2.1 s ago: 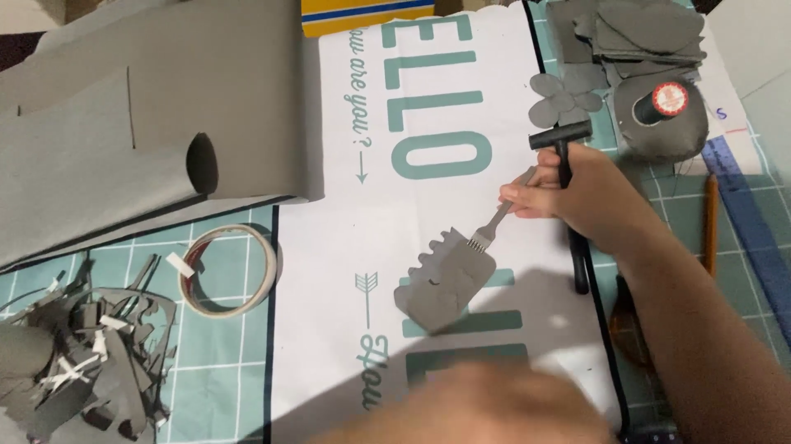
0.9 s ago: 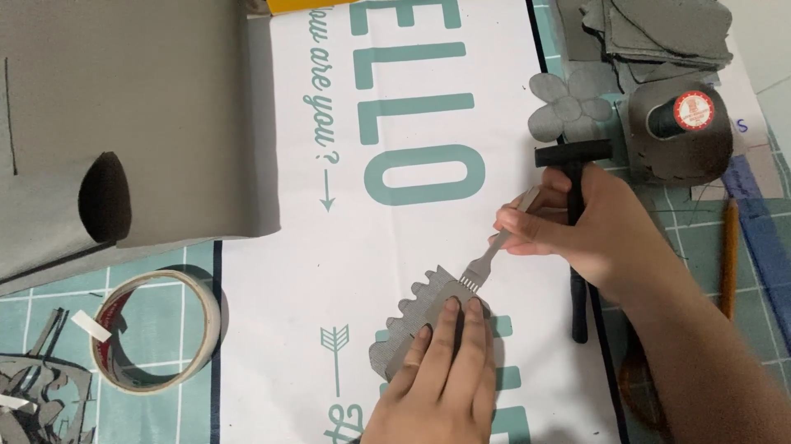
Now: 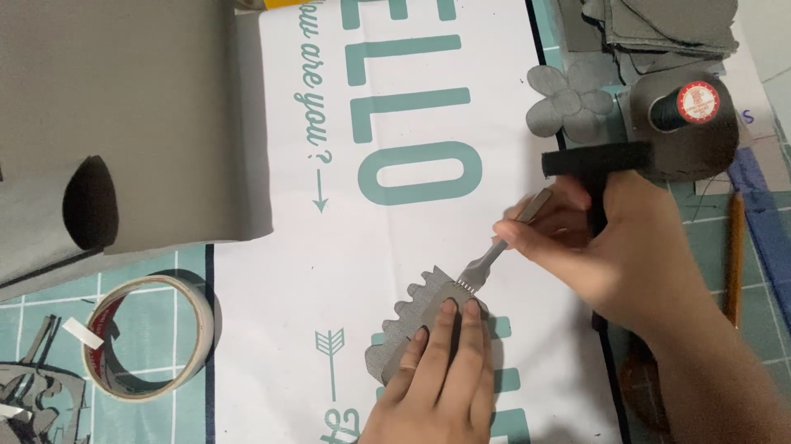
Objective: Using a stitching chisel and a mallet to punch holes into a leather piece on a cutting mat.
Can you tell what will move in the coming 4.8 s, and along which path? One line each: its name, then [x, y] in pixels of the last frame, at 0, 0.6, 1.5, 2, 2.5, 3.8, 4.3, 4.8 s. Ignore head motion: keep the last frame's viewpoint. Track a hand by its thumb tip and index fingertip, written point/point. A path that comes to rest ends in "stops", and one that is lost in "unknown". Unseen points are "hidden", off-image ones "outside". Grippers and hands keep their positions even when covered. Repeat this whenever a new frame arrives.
small black mallet: [597, 216] [554, 267] [528, 278] [764, 226] [642, 332] [688, 316] [611, 323] [613, 324]
metal stitching chisel: [502, 243] [492, 273] [476, 292] stops
gray scalloped leather piece: [420, 324] [456, 349] hidden hidden hidden hidden hidden hidden
left hand: [467, 364]/[474, 317] [477, 331]/[466, 290] [490, 311]/[472, 300] [485, 311]/[479, 304] [483, 315]/[477, 314] [489, 306]/[471, 313] stops
right hand: [505, 232]/[576, 231] [489, 267]/[528, 262] [419, 257]/[439, 277] [722, 164]/[742, 210] [597, 361]/[560, 348] outside/[656, 308] [697, 437]/[659, 313] outside/[673, 338]

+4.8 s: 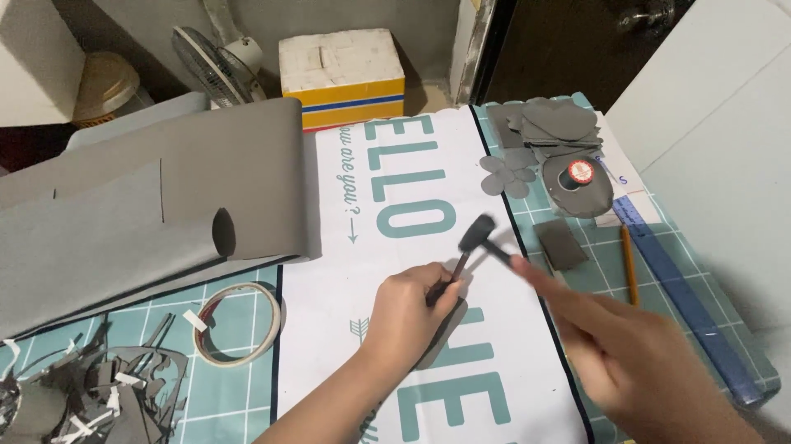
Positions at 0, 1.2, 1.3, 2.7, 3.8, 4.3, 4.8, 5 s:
small black mallet: [513, 264] [557, 265] [514, 272] [551, 271] [532, 275] [511, 274] [507, 230] [482, 212]
metal stitching chisel: [454, 276] [453, 281] [453, 279] [453, 283] [452, 281] [453, 278] [452, 279] [468, 263]
left hand: [460, 284]/[448, 293] [459, 286]/[460, 277] [459, 285]/[460, 276] [458, 288]/[456, 282] [457, 286]/[454, 286] [455, 286]/[454, 286] [457, 286]/[457, 275] [453, 293]/[445, 275]
right hand: [581, 331]/[534, 260] [582, 324]/[556, 266] [571, 327]/[538, 266] [582, 335]/[558, 274] [575, 340]/[528, 276] [576, 337]/[534, 270] [471, 286]/[519, 269] [452, 262]/[482, 252]

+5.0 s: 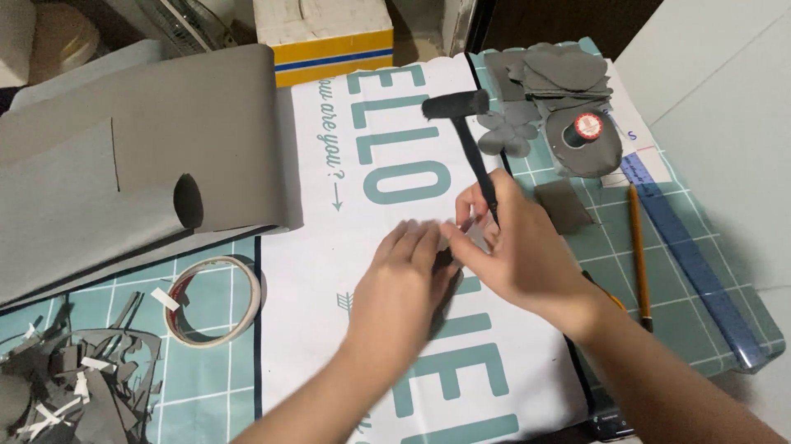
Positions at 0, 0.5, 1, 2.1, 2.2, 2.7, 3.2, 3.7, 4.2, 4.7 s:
small black mallet: [482, 173] [500, 156] [524, 149] [511, 154] [507, 152] [478, 179] [557, 181] [548, 243] [539, 252] [600, 240]
metal stitching chisel: [466, 231] [464, 220] [476, 220] [466, 221] [465, 223] [460, 228] [454, 236] [452, 238] stops
gray scalloped leather piece: hidden [416, 290] [415, 288] [414, 286] [414, 286] [432, 258] hidden hidden hidden hidden
left hand: [449, 264]/[440, 244] [455, 325]/[452, 294] [455, 313]/[450, 288] [454, 310]/[450, 285] [453, 311]/[449, 287] [455, 246]/[441, 224] [457, 247]/[457, 231] [453, 253]/[456, 242] [452, 253]/[454, 246] [456, 251]/[448, 255]
right hand: [447, 230]/[482, 217] [449, 226]/[489, 201] [460, 229]/[510, 201] [452, 231]/[499, 204] [450, 235]/[498, 206] [449, 243]/[479, 223] [499, 257]/[539, 229] [578, 296]/[561, 238] [571, 298]/[552, 255] [626, 298]/[616, 253]

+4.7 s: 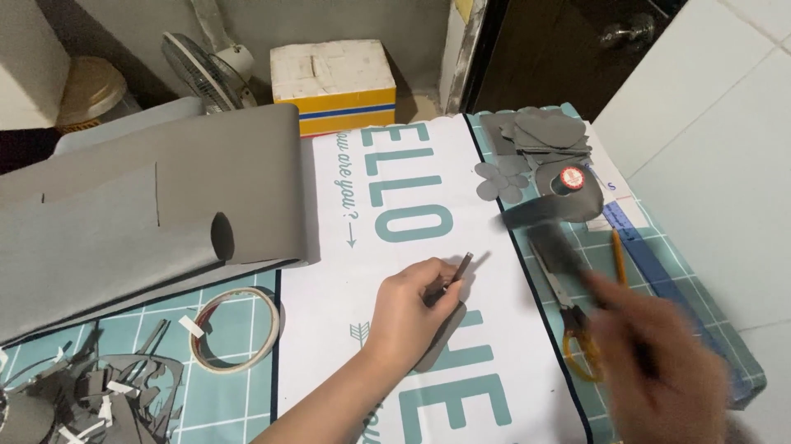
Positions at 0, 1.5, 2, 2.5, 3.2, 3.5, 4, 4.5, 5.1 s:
small black mallet: [583, 274] [582, 272] [536, 277] [529, 281] [597, 272] [645, 260] [555, 269] [530, 277] [545, 221]
right hand: [608, 323]/[597, 285] [607, 311]/[601, 277] [573, 317]/[560, 285] [587, 320]/[580, 288] [613, 313]/[596, 303] [639, 311]/[630, 298] [598, 307]/[580, 280] [575, 320]/[553, 290] [537, 268]/[557, 286]

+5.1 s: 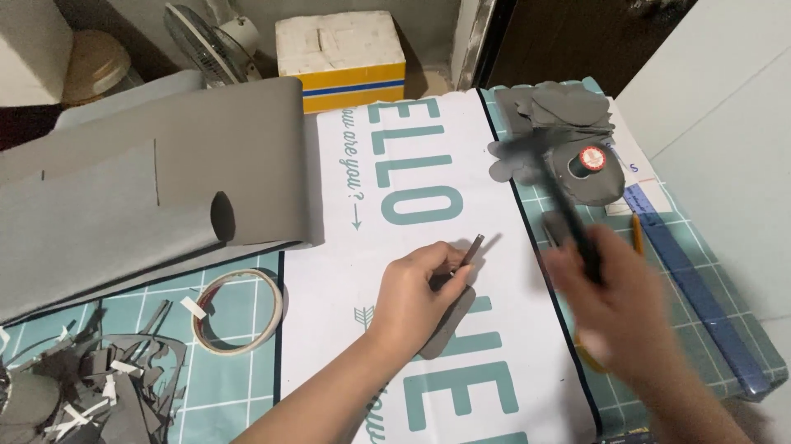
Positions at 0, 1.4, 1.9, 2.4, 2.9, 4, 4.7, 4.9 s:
small black mallet: [565, 207] [558, 181] [535, 184] [535, 190] [510, 201] [518, 253] [526, 247] [519, 258]
metal stitching chisel: [466, 259] [495, 242] [488, 238] [490, 239] [461, 255] [449, 251] stops
gray scalloped leather piece: [445, 316] [445, 284] [444, 293] [441, 281] [449, 301] hidden hidden hidden
left hand: [468, 271]/[466, 267] [447, 244]/[460, 246] [448, 262]/[460, 246] [435, 254]/[443, 235] [471, 262]/[465, 242] [450, 258]/[455, 242] [450, 261]/[450, 253] [451, 260]/[452, 254]
right hand: [554, 257]/[574, 276] [475, 245]/[510, 240] [470, 249]/[505, 234] [467, 250]/[506, 240] [461, 268]/[501, 246] [564, 303]/[538, 254] [572, 291]/[555, 251] [583, 312]/[563, 269]

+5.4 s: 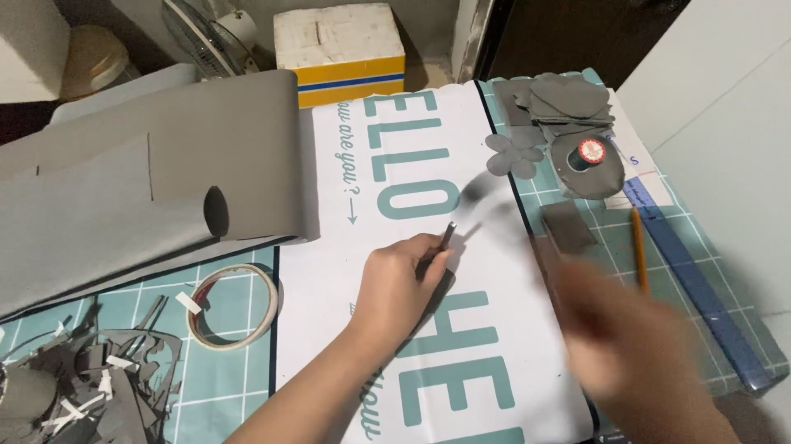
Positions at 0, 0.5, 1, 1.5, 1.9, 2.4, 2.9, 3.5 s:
small black mallet: [535, 241] [519, 211] [477, 175] [525, 162] [503, 170] [502, 169] [499, 168] [484, 167]
metal stitching chisel: [442, 245] [441, 245] [457, 236] [479, 223] [472, 233] stops
left hand: [443, 255]/[444, 247] [444, 255]/[442, 248] [441, 317]/[438, 284] [445, 326]/[439, 289] [444, 320]/[438, 282] stops
right hand: [585, 286]/[579, 248] [534, 253]/[530, 243] [442, 247]/[473, 221] [472, 224]/[509, 207] [459, 239]/[489, 222] [458, 240]/[489, 222] [457, 240]/[486, 219] [452, 244]/[484, 221]

